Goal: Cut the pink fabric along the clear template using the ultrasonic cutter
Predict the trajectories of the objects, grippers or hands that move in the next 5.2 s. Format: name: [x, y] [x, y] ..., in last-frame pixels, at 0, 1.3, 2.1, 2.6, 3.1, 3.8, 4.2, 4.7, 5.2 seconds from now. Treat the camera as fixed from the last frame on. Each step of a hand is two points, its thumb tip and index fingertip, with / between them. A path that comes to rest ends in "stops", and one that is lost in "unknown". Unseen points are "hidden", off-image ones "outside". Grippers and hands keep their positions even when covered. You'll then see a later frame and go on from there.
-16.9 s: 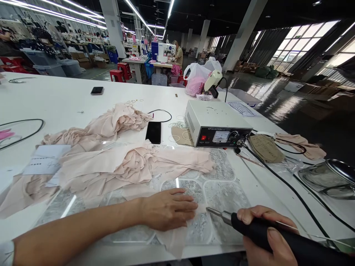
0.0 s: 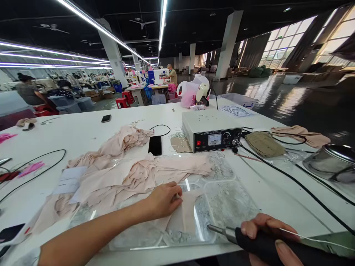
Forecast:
black-handled ultrasonic cutter: [272, 250] [277, 246] [268, 245] [271, 245] [269, 245] [265, 245] stops
single pale pink fabric piece: [179, 211] [165, 209] [164, 212] [167, 209] [164, 211] stops
left hand: [180, 199]/[181, 199] [187, 204]/[189, 205] [191, 214]/[194, 216] [194, 211]/[190, 214] [192, 208]/[192, 214] [193, 212]/[191, 214] stops
right hand: [273, 234]/[270, 229] [265, 231]/[258, 220] [260, 231]/[254, 221] [261, 232]/[253, 220] [261, 231]/[252, 219] [261, 233]/[250, 221] [262, 236]/[253, 224] stops

